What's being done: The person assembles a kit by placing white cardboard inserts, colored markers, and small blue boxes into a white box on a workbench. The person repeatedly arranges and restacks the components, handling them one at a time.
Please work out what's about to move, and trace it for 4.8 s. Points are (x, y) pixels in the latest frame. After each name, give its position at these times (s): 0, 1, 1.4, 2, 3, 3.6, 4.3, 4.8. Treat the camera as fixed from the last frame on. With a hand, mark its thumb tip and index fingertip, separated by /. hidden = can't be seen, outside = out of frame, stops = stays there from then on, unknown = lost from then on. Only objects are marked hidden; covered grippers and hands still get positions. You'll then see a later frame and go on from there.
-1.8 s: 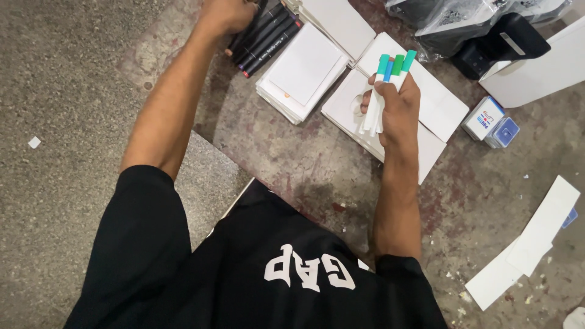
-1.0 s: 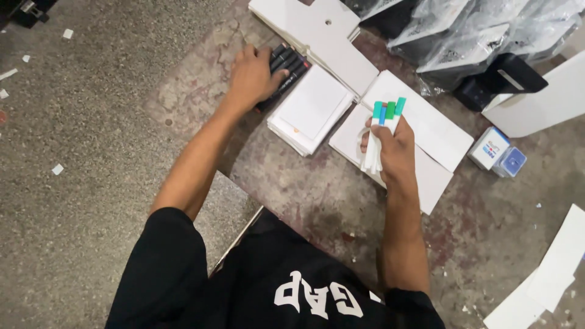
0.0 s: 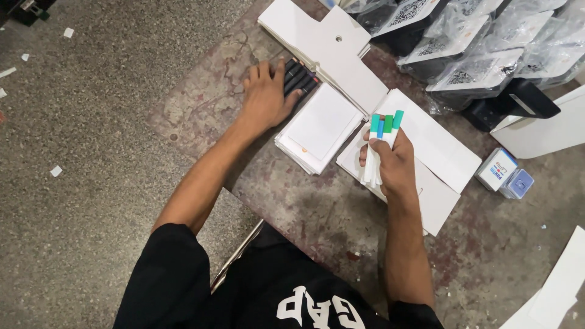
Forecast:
bunch of black markers: (296, 80) (282, 90) (284, 91) (281, 95) stops
white marker with teal cap: (371, 146) (373, 155) (372, 158) (353, 134) (336, 121) (265, 70) (270, 71) (270, 73)
white marker with dark blue cap: hidden hidden hidden hidden (331, 112) (268, 59) (266, 59) (257, 51)
white marker with green cap: (384, 143) (386, 153) (386, 155) (367, 133) (322, 107) (264, 53) (261, 55) (250, 49)
white marker with teal cap: (392, 137) (394, 147) (395, 150) (375, 128) (327, 86) (269, 45) (266, 46) (259, 50)
white marker with light blue cap: (378, 148) (379, 156) (380, 158) (359, 137) (315, 106) (262, 48) (258, 49) (244, 47)
left hand: (299, 93)/(280, 60) (274, 129)/(262, 79) (273, 125)/(266, 77) (343, 145)/(333, 112) (340, 117)/(337, 108) (271, 72)/(258, 56) (268, 69)/(261, 52) (265, 56)/(251, 47)
right hand: (373, 141)/(372, 123) (375, 150)/(376, 132) (375, 153)/(377, 134) (357, 135)/(351, 123) (367, 129)/(367, 104) (360, 129)/(355, 115) (360, 130)/(354, 117) (362, 132)/(357, 119)

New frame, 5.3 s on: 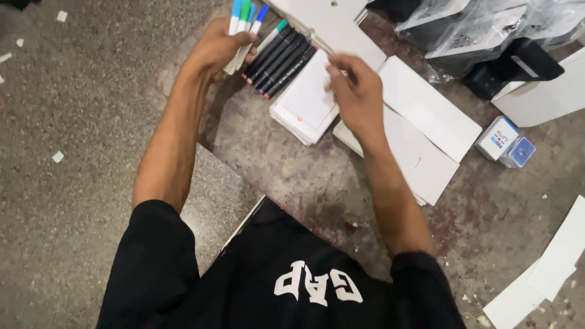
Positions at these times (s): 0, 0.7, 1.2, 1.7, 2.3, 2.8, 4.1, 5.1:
white marker with light blue cap: hidden hidden hidden (245, 35) (241, 34) (241, 33) (260, 28) (256, 37)
white marker with green cap: (242, 26) (225, 35) (234, 46) (240, 42) (237, 37) (234, 31) hidden (261, 12)
white marker with teal cap: (249, 24) (231, 30) (233, 29) (240, 24) (237, 19) (229, 20) (253, 18) (244, 10)
white marker with light blue cap: (234, 22) (214, 31) (226, 37) (231, 33) (229, 28) (224, 18) (242, 18) (228, 18)
left hand: (253, 36)/(256, 36) (244, 40)/(238, 34) (245, 53)/(233, 44) (248, 51)/(238, 40) (247, 45)/(239, 39) (243, 24)/(246, 25) (250, 31)/(247, 24) (252, 30)/(249, 28)
right hand: (333, 71)/(330, 60) (267, 25)/(267, 13) (280, 5)/outside unknown

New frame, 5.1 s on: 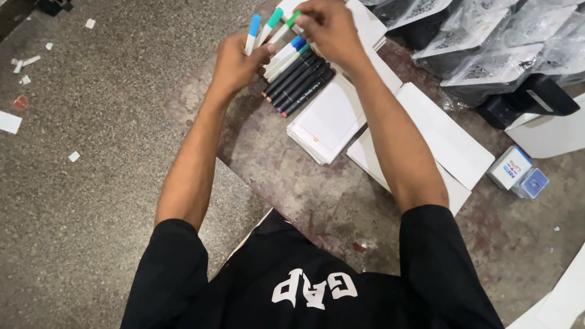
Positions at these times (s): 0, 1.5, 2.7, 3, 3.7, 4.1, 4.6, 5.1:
white marker with green cap: (282, 32) (272, 43) (268, 49) stops
white marker with teal cap: (267, 29) (271, 41) (261, 41) (265, 40) stops
left hand: (273, 47)/(270, 46) (268, 51)/(263, 45) (246, 54)/(244, 49) (247, 54)/(248, 46) (253, 44)/(246, 34) (251, 41)/(248, 33) (255, 40)/(254, 36) (253, 36)/(251, 32)
right hand: (298, 22)/(297, 17) (320, 14)/(319, 6) (313, 16)/(313, 4) (314, 16)/(314, 6) (313, 18)/(312, 9) (308, 23)/(307, 15) (323, 26)/(322, 18) (336, 32)/(336, 24)

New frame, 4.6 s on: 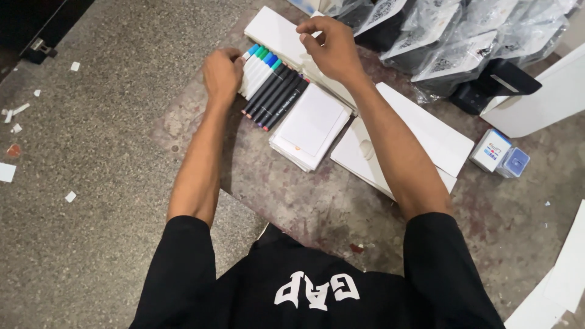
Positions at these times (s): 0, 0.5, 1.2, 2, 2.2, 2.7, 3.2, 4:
white marker with light blue cap: (247, 56) (243, 56) (229, 55) stops
stack of white cardboard inserts with cutouts: (364, 155) (364, 155) (364, 155) (376, 161) (376, 164) (381, 166) (386, 165) (415, 170)
left hand: (242, 58)/(240, 54) (240, 55)/(237, 51) (343, 65)/(343, 53) (416, 215)/(435, 169) (406, 213)/(429, 170) (404, 214)/(423, 176) (400, 213)/(423, 178) (438, 176)/(470, 138)
right hand: (304, 37)/(302, 30) (317, 41)/(315, 34) (406, 90)/(409, 83) (443, 200)/(459, 185) (406, 218)/(454, 183) (402, 224)/(449, 181) (403, 223)/(444, 182) (459, 183)/(459, 178)

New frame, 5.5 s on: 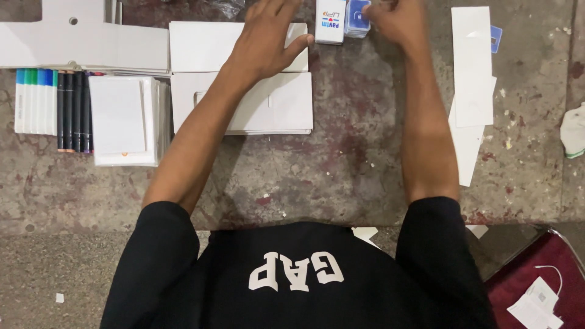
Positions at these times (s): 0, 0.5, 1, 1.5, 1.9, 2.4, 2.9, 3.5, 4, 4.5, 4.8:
stack of small blue cards: (358, 18) (354, 19) (360, 12) (357, 86) (355, 85) (351, 85) (344, 87) (340, 82) (339, 83) (331, 96) (326, 100)
left hand: (307, 39)/outside (302, 28)/outside (302, 33)/(292, 3) (347, 111)/(337, 74) (351, 98)/(334, 60) (334, 88)/(333, 58) (336, 92)/(331, 63) (323, 92)/(325, 63) (322, 86)/(329, 73) (315, 42)/(339, 74) (309, 47)/(338, 72)
right hand: (367, 7)/(382, 7) (348, 16)/(357, 13) (352, 19)/(363, 5) (355, 96)/(351, 71) (351, 93)/(351, 68) (341, 85)/(354, 52) (336, 87)/(343, 70) (349, 93)/(344, 69) (340, 89)/(343, 68) (339, 106)/(329, 79) (330, 109)/(324, 81)

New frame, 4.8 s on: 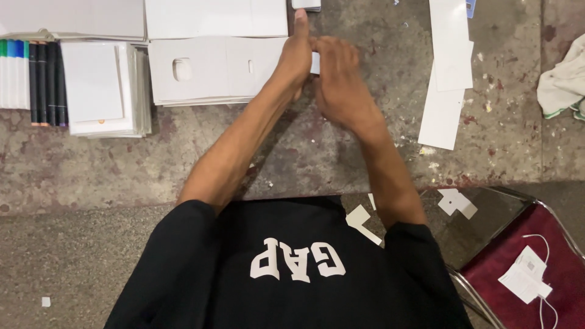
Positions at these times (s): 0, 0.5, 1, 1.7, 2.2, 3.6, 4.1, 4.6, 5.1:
stack of small blue cards: (317, 63) (317, 66) (319, 39) (319, 32) (305, 40) (301, 61) (313, 48) (323, 37) (324, 41)
left hand: (298, 13)/(327, 43) (300, 13)/(331, 49) (267, 3)/(293, 12) (259, 7)/(289, 5) outside/(312, 27) (285, 12)/(305, 38) (262, 6)/(266, 24) (300, 60)/(287, 18) (316, 56)/(315, 32)
right hand: (321, 74)/(314, 42) (321, 75)/(315, 50) (327, 52)/(326, 26) (323, 45)/(324, 17) (310, 53)/(308, 23) (303, 74)/(305, 45) (315, 57)/(320, 33) (327, 36)/(322, 44) (324, 41)/(318, 51)

